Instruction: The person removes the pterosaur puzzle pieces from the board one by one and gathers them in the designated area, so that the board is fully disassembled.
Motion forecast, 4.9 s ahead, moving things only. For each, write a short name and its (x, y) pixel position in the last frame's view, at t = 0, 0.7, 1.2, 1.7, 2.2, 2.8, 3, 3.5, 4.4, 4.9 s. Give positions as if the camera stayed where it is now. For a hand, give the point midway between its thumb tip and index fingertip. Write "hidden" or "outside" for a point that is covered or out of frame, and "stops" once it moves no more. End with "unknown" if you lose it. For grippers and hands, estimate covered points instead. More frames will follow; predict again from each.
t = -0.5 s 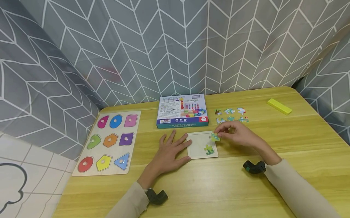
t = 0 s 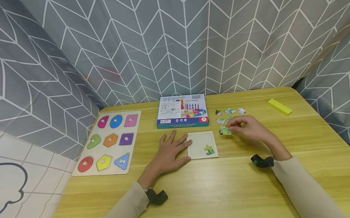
green and teal jigsaw piece: (225, 131) (235, 132) stops
right hand: (227, 129) (236, 130) (236, 133) (235, 132) (235, 131) (216, 139) (209, 146) (207, 155) (207, 155) (209, 150)

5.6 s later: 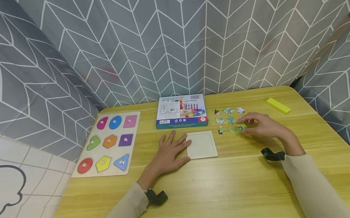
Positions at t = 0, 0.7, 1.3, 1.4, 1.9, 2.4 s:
green corner jigsaw piece: (241, 127) (248, 130) stops
right hand: (238, 129) (245, 131) stops

